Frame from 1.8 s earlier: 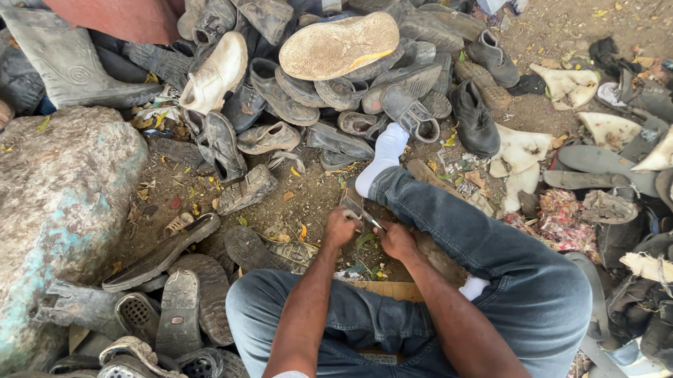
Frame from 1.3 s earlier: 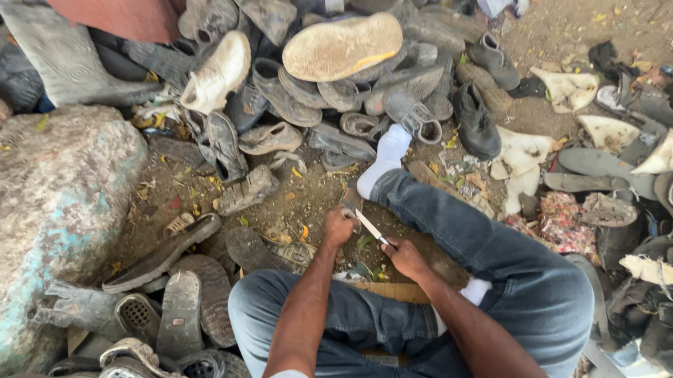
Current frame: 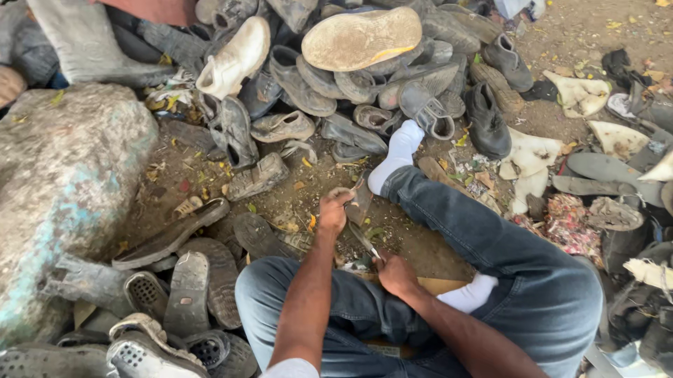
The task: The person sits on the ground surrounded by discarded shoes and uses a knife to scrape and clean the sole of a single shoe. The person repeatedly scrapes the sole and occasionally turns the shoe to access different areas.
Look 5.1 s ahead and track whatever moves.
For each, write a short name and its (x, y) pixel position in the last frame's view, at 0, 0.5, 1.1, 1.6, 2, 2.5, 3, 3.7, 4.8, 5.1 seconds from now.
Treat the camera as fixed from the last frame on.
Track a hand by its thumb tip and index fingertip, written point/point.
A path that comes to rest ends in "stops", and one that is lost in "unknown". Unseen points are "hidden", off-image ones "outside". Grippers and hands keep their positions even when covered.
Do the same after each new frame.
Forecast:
knife with blue handle: (366, 243) (375, 217) (363, 207) (364, 215) (372, 234) hidden hidden (392, 249) (448, 127) (481, 124)
worn dark brown shoe with flat sole: (356, 203) (357, 204) (364, 200) (364, 200) (365, 203) (361, 200) (361, 200) (362, 196) (427, 89) (413, 124)
left hand: (354, 190)/(352, 186) (343, 201)/(341, 199) (357, 202)/(347, 205) (354, 207)/(352, 207) (357, 208)/(354, 209) (341, 202)/(341, 204) (317, 192)/(315, 193) (358, 197)/(344, 198) (303, 208)/(295, 201) (352, 212)/(343, 209)
right hand: (375, 262)/(374, 258) (383, 235)/(385, 230) (370, 217)/(367, 204) (374, 230)/(373, 219) (377, 243)/(376, 225) (387, 252)/(381, 231) (372, 247)/(364, 223) (395, 258)/(393, 245) (443, 154)/(466, 151) (409, 144)/(422, 140)

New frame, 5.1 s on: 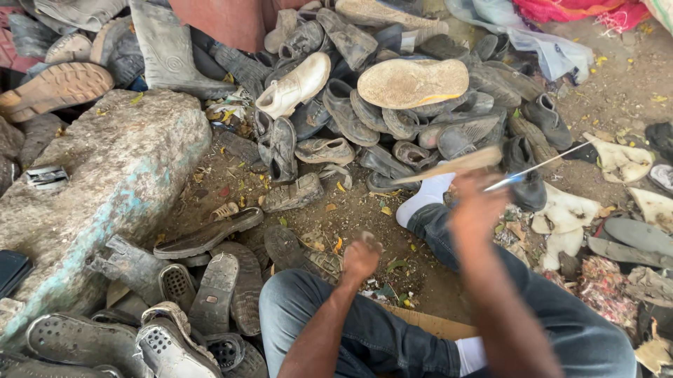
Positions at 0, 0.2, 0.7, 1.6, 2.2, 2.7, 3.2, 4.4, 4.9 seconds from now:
knife with blue handle: (520, 174) (317, 250) (446, 278) (449, 227) (430, 232) (450, 211) (421, 211) (406, 256) (412, 252)
worn dark brown shoe with flat sole: (452, 166) (153, 316) hidden hidden hidden hidden hidden hidden hidden
dusty grey-green shoe: hidden hidden (332, 178) (401, 228) (384, 236) (392, 230) (349, 237) stops
left hand: (377, 242)/(368, 238) (364, 230)/(358, 231) (339, 183)/(333, 173) (404, 235)/(401, 238) (407, 228)/(407, 243) (407, 232)/(412, 236) (383, 228)/(384, 239) (393, 230)/(393, 239) (390, 232)/(390, 240)
right hand: (446, 184)/(459, 181) (307, 269)/(304, 274) (420, 300)/(421, 307) (424, 244)/(428, 241) (417, 244)/(430, 248) (425, 223)/(429, 228) (414, 231)/(420, 234) (411, 263)/(413, 266) (414, 266)/(417, 261)

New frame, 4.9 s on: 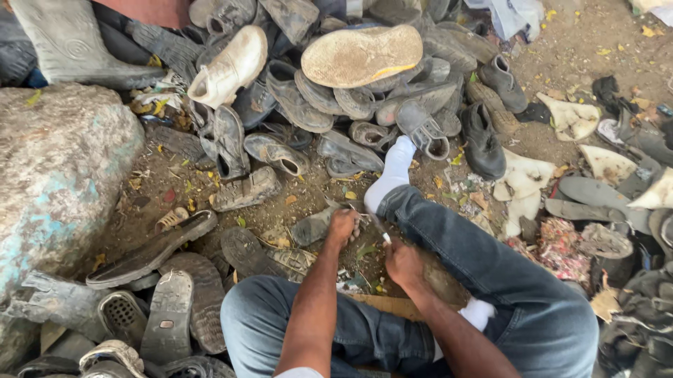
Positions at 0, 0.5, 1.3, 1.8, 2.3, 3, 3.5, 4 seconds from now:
knife with blue handle: (381, 230) (364, 230) (370, 221) (371, 216) (384, 218) (391, 234) (390, 239) (382, 232)
dusty grey-green shoe: (320, 225) (318, 224) (323, 217) (322, 220) (352, 214) stops
left hand: (357, 212)/(358, 220) (348, 206)/(350, 214) (355, 230)/(339, 213) (354, 216)/(346, 223) (363, 200)/(359, 209) (377, 204)/(356, 215) (366, 207)/(358, 213) (368, 212)/(354, 222)
right hand: (384, 244)/(386, 238) (374, 240)/(374, 237) (373, 230)/(377, 229) (377, 228)/(379, 225) (387, 230)/(391, 228) (393, 242)/(400, 241) (399, 248)/(399, 244) (380, 238)/(382, 234)

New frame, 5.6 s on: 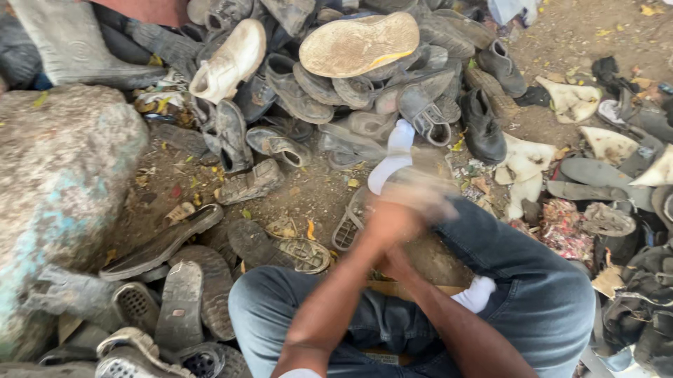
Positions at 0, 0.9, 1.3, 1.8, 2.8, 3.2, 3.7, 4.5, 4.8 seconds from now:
knife with blue handle: hidden (380, 190) (371, 209) (378, 198) (385, 193) (379, 206) (362, 205) (370, 224) (368, 223)
dusty grey-green shoe: (354, 218) (102, 255) hidden hidden hidden hidden hidden hidden hidden
small dusty grey shoe with ridged sole: (250, 183) (250, 183) (248, 182) (290, 163) (365, 215) (363, 197) stops
left hand: (406, 212)/(399, 199) (172, 289)/(118, 301) (291, 183)/(269, 165) (307, 177)/(276, 161) (352, 231)/(358, 225) (352, 206)/(355, 204) (355, 218)/(358, 217) (357, 214)/(357, 210) (357, 212)/(356, 208)
right hand: (369, 238)/(371, 232) (383, 206)/(385, 204) (377, 224)/(380, 225) (384, 216)/(384, 216) (387, 213)/(388, 208) (387, 222)/(392, 216) (371, 223)/(376, 218) (380, 245)/(384, 241) (375, 240)/(378, 237)

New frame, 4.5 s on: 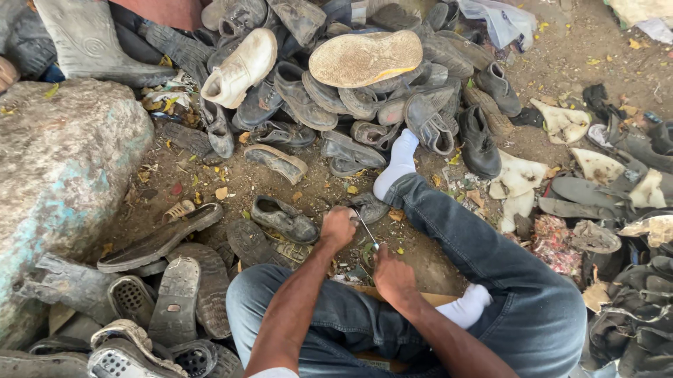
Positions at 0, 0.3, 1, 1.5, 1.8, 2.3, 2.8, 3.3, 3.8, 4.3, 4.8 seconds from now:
knife with blue handle: (368, 232) (366, 231) (361, 230) (369, 246) (375, 261) (372, 254) (372, 260) (370, 260) (372, 254) (386, 244) (389, 234)
small dusty grey shoe with ridged sole: (366, 209) (364, 208) (366, 208) (371, 213) (376, 217) (378, 220) (382, 224) (383, 225) (383, 225) (356, 219) (352, 212)
left hand: (355, 222)/(355, 218) (356, 220)/(355, 216) (357, 221)/(355, 215) (373, 225)/(370, 219) (380, 227)/(380, 222) (382, 224)/(380, 218) (384, 221)/(384, 218) (385, 220)/(385, 215) (371, 238)/(380, 230) (378, 230)/(376, 229) (386, 208)/(376, 205)
right hand: (377, 253)/(382, 249) (373, 248)/(376, 245) (365, 245)/(364, 256) (366, 257)/(368, 261) (372, 268)/(372, 276) (368, 268)/(369, 273) (366, 266)/(365, 271) (364, 262)/(360, 269) (366, 257)/(364, 264) (386, 250)/(386, 247) (388, 239)/(391, 238)

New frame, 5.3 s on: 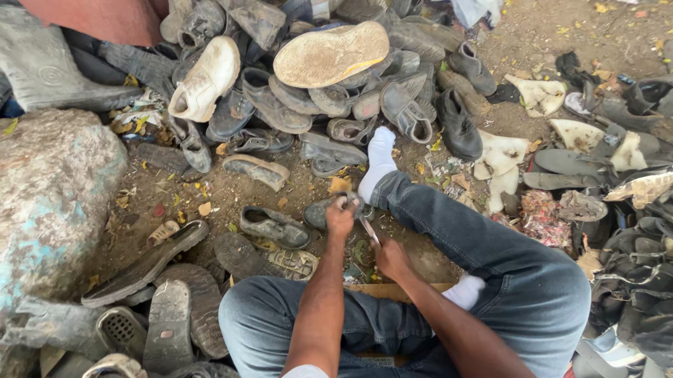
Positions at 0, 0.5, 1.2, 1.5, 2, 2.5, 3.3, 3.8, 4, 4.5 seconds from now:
knife with blue handle: (369, 229) (357, 232) (370, 228) (369, 215) (363, 222) (357, 246) (342, 263) (374, 251) (371, 240) (356, 206)
small dusty grey shoe with ridged sole: (334, 210) (338, 211) (349, 211) (346, 212) (337, 215) (338, 212) (344, 213) (345, 217) stops
left hand: (359, 196)/(357, 198) (339, 189)/(337, 191) (364, 226)/(358, 213) (368, 212)/(358, 210) (354, 208)/(349, 209) (347, 205)/(344, 203) (329, 197)/(329, 196) (346, 204)/(319, 193) (332, 209)/(306, 191) (340, 209)/(315, 194)
right hand: (372, 244)/(376, 249) (361, 249)/(365, 250) (369, 235)/(372, 231) (371, 225)/(374, 223) (368, 241)/(373, 234) (359, 260)/(361, 261) (341, 268)/(344, 278) (367, 257)/(368, 250) (374, 248)/(371, 240) (355, 211)/(356, 202)

